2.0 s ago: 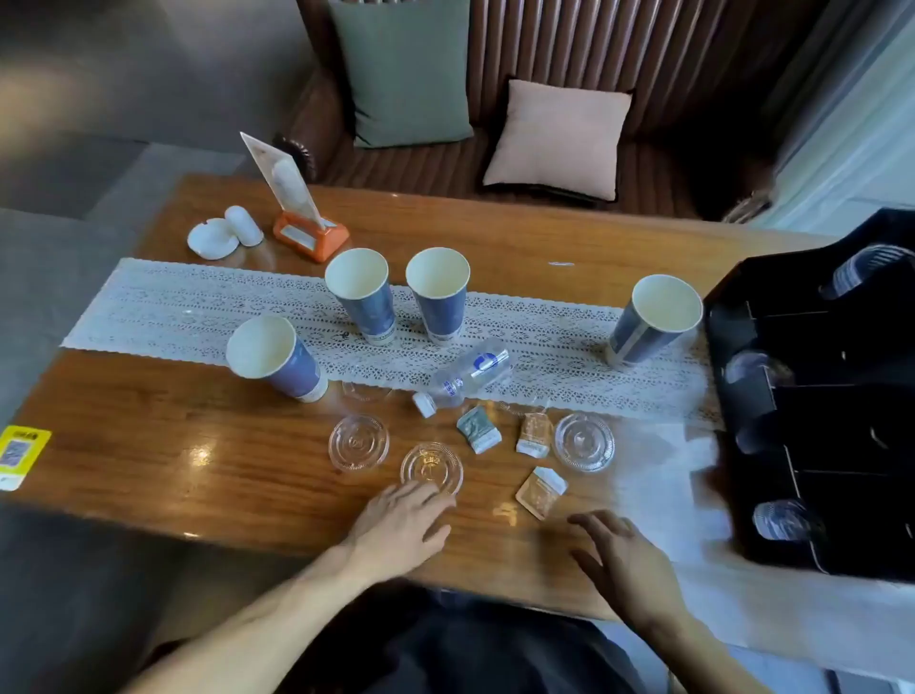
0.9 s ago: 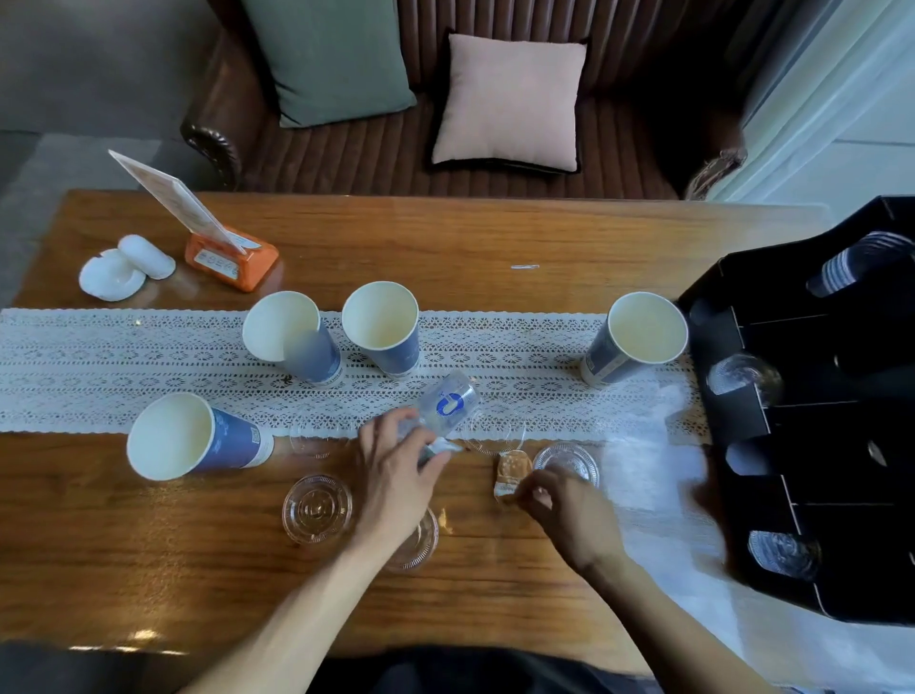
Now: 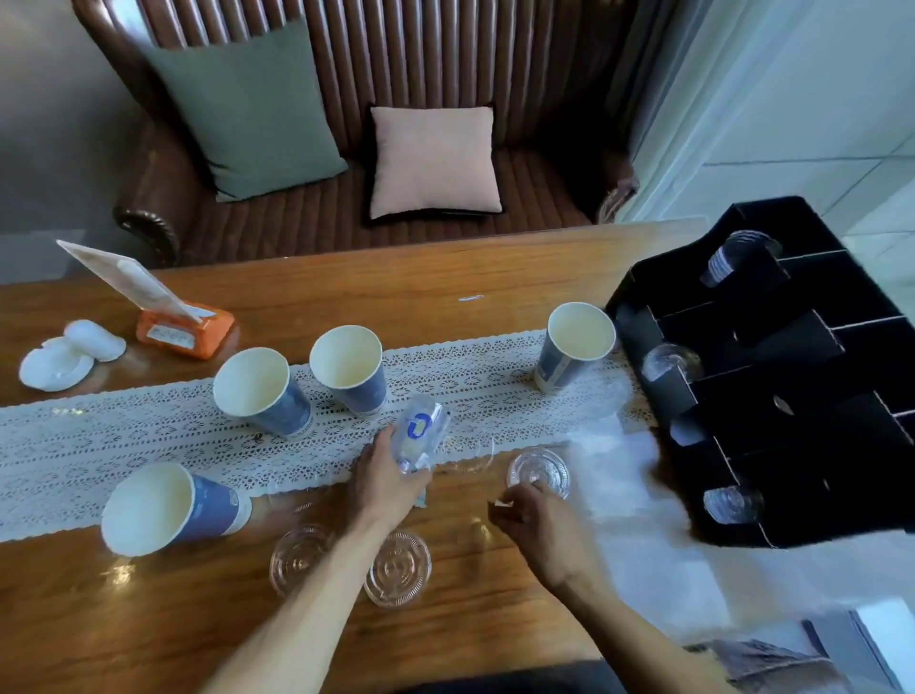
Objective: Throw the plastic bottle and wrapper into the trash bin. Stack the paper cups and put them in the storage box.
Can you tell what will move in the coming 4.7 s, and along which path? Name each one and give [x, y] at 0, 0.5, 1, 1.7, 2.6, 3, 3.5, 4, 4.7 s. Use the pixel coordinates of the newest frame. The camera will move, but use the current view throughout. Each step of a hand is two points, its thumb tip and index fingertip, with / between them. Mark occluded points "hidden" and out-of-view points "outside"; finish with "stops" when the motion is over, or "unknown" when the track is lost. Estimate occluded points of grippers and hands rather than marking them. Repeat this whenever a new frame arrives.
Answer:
clear plastic bottle: [419, 435] [754, 613] outside outside [775, 514] [807, 542] [807, 542] hidden hidden
green wrapper: [420, 495] [676, 630] outside [873, 524] [718, 514] [762, 542] hidden hidden hidden
orange wrapper: [502, 504] [770, 669] outside [892, 591] [735, 546] [748, 546] hidden hidden hidden
orange wrapper: [502, 504] [758, 665] outside [880, 589] [728, 546] hidden hidden hidden hidden
left hand: [429, 472]/[405, 429] [705, 646]/[668, 566] outside [905, 531]/[870, 489] [721, 515]/[711, 492] [742, 520]/[724, 505] [886, 543]/[867, 536] outside [585, 638]/[586, 622]
right hand: [492, 512]/[500, 506] [738, 676]/[754, 664] outside [888, 592]/[889, 591] [736, 550]/[740, 551] [748, 546]/[739, 542] [900, 580]/[880, 571] outside [685, 659]/[669, 633]

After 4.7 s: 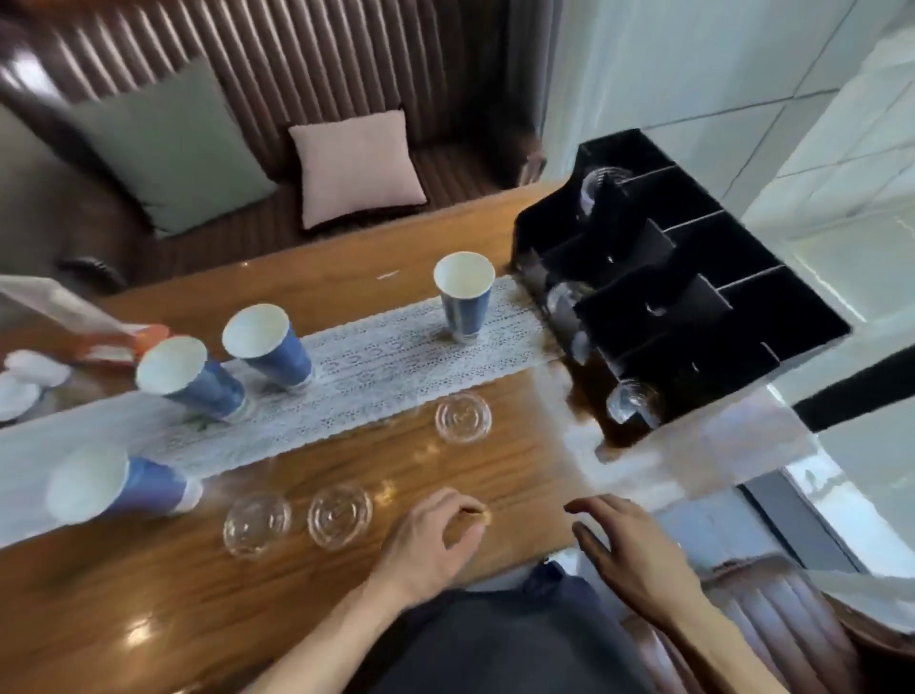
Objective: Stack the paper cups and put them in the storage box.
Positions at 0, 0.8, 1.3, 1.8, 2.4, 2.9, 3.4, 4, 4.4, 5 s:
blue paper cup: [119, 485] [119, 485] [119, 485] [102, 483] [268, 470] [289, 428] [405, 439] [421, 442] [418, 449] [417, 452]
blue paper cup: [192, 379] [192, 379] [192, 379] [150, 378] [423, 445] [421, 450] [433, 443] [430, 445] [422, 454] [419, 455]
blue paper cup: [269, 346] [269, 346] [269, 346] [269, 346] [269, 346] [269, 346] [269, 346] [269, 346] [269, 346] [301, 331]
left hand: [484, 523]/[489, 513] [196, 592]/[198, 565] [146, 503]/[114, 434] [120, 493]/[84, 436] [256, 469]/[228, 419] [298, 432]/[248, 367] [442, 453]/[411, 386] [442, 447]/[426, 396] [312, 332]/[283, 287] [308, 325]/[281, 268]
right hand: [576, 527]/[565, 512] [292, 499]/[292, 480] [163, 420]/[111, 355] [142, 409]/[94, 355] [400, 483]/[391, 414] [404, 493]/[413, 407] [411, 481]/[413, 402] [413, 480]/[417, 407] [412, 492]/[415, 409] [413, 495]/[413, 409]

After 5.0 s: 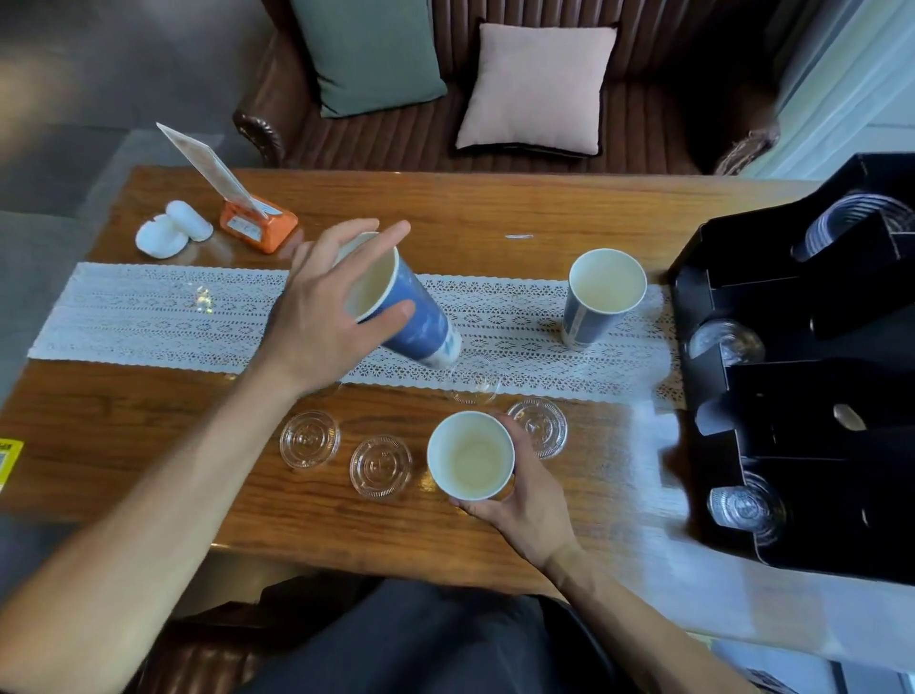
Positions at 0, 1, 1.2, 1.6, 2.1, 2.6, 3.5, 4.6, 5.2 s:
blue paper cup: [472, 456] [484, 459] [485, 458] [471, 456] [470, 458] [471, 458] [476, 457] [490, 467] [606, 524]
blue paper cup: [473, 461] [487, 463] [488, 461] [472, 461] [471, 461] [472, 461] [479, 463] [481, 471] [595, 520]
blue paper cup: [396, 301] [480, 454] [481, 455] [470, 456] [470, 458] [471, 456] [476, 456] [500, 464] [619, 528]
blue paper cup: [600, 295] [600, 295] [600, 295] [600, 295] [603, 288] [499, 302] [472, 440] [516, 456] [632, 526]
left hand: [404, 299]/[399, 223] [514, 488]/[514, 426] [516, 487]/[515, 428] [561, 361]/[556, 312] [609, 321]/[647, 280] [508, 321]/[525, 251] [492, 469]/[502, 407] [404, 463]/[426, 444] [529, 475]/[536, 460]
right hand: [450, 505]/[484, 417] [469, 488]/[490, 416] [472, 484]/[486, 415] [449, 501]/[483, 416] [453, 502]/[478, 420] [450, 503]/[482, 416] [454, 495]/[480, 417] [475, 509]/[504, 448] [730, 527]/[698, 480]

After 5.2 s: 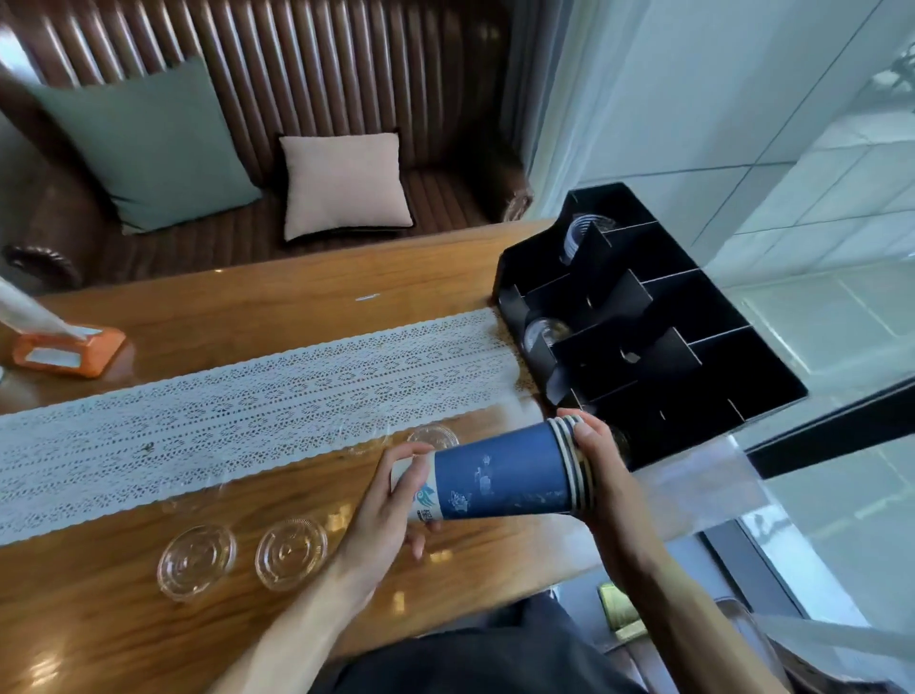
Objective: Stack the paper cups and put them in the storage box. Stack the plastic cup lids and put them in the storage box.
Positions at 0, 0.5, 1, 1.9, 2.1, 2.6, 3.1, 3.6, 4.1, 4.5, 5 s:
blue paper cup: [500, 474] [713, 329] [845, 306] [737, 389] [735, 391] [725, 386] [725, 386] hidden hidden hidden hidden
blue paper cup: [492, 475] [708, 324] [846, 299] [739, 388] [738, 390] [727, 385] [727, 385] hidden hidden hidden hidden
blue paper cup: [510, 472] [719, 334] [843, 312] [734, 390] [733, 392] [723, 387] [723, 387] hidden hidden hidden hidden
blue paper cup: [520, 471] [739, 335] [859, 316] [735, 390] [733, 392] [721, 387] [721, 387] hidden hidden hidden hidden
clear plastic cup lid: [292, 552] [292, 552] [292, 552] [292, 552] [292, 552] [292, 552] [292, 552] [292, 552] [292, 552] [290, 550] [320, 528]
left hand: [431, 460]/[434, 452] [680, 302]/[655, 260] [856, 279]/[860, 226] [734, 399]/[760, 379] [732, 400]/[762, 379] [735, 386]/[735, 368] [467, 538]/[463, 526] [284, 625]/[279, 589] [230, 611]/[197, 579] [231, 621]/[186, 605] [240, 611]/[191, 581]
right hand: [572, 430]/[548, 414] [860, 346]/[855, 313] [770, 408]/[776, 349] [771, 407]/[788, 349] [775, 407]/[793, 346] [757, 422]/[758, 388] [536, 524]/[518, 503] [381, 561]/[376, 528] [275, 580]/[283, 506] [290, 561]/[296, 519] [313, 518]/[291, 521]

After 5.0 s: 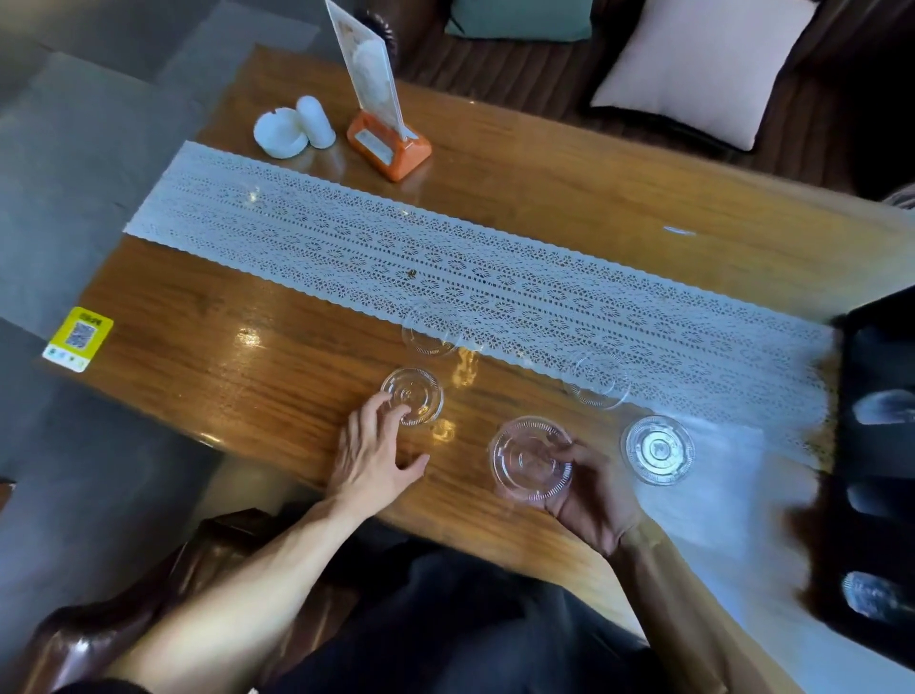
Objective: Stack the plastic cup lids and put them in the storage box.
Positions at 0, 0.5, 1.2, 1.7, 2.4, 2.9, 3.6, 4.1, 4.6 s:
clear plastic cup lid: [532, 459] [580, 457] [583, 466] [575, 475] [566, 487] [577, 474] [590, 457] [596, 463] [588, 455]
clear plastic cup lid: [410, 396] [414, 397] [496, 418] [571, 468] [570, 486] [580, 473] [592, 457] [598, 463] [591, 455]
clear plastic cup lid: [430, 332] [430, 332] [430, 332] [430, 332] [430, 332] [430, 332] [430, 332] [430, 332] [559, 422]
left hand: [424, 463]/[402, 413] [439, 439]/[414, 397] [511, 461]/[505, 381] [573, 521]/[597, 428] [542, 528]/[619, 472] unknown
right hand: [540, 455]/[511, 435] [613, 414]/[566, 420] [616, 430]/[583, 400] [618, 433]/[569, 403] [617, 431]/[555, 412] unknown

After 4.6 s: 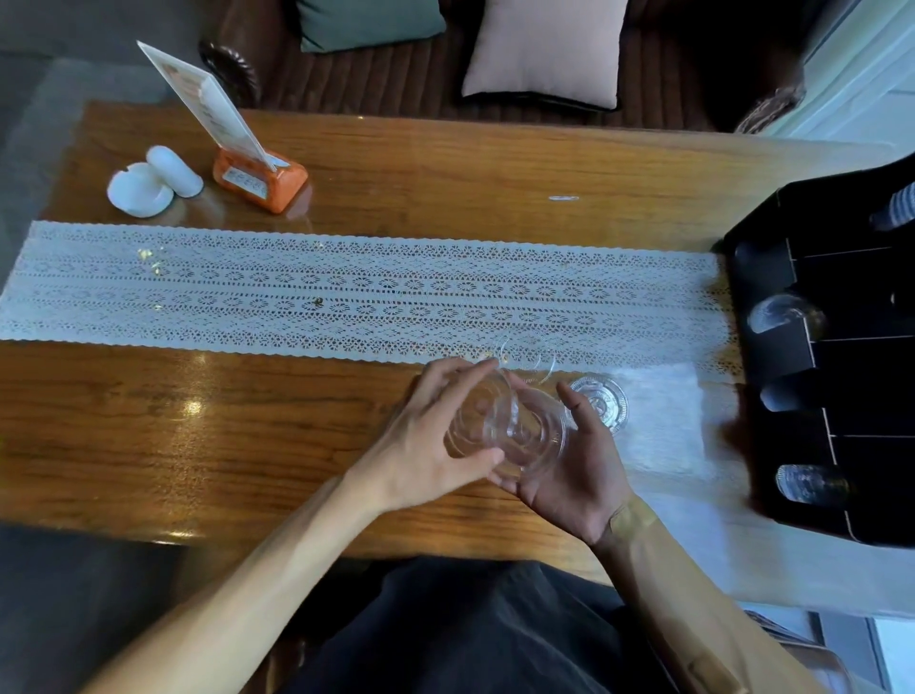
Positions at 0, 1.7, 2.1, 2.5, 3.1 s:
clear plastic cup lid: [525, 435] [562, 452] [643, 472] [703, 473] [778, 464]
clear plastic cup lid: [525, 435] [562, 452] [643, 472] [703, 473] [778, 464]
clear plastic cup lid: [483, 414] [570, 453] [666, 473] [757, 480] [897, 484]
clear plastic cup lid: [525, 361] [525, 361] [525, 361] [527, 355] [804, 464]
left hand: [499, 454]/[493, 360] [539, 449]/[559, 358] [537, 402]/[543, 334] [547, 385]/[546, 325] [812, 514]/[832, 410]
right hand: [547, 382]/[498, 380] [592, 406]/[538, 402] [676, 427]/[626, 415] [736, 424]/[676, 411] [813, 412]/[732, 405]

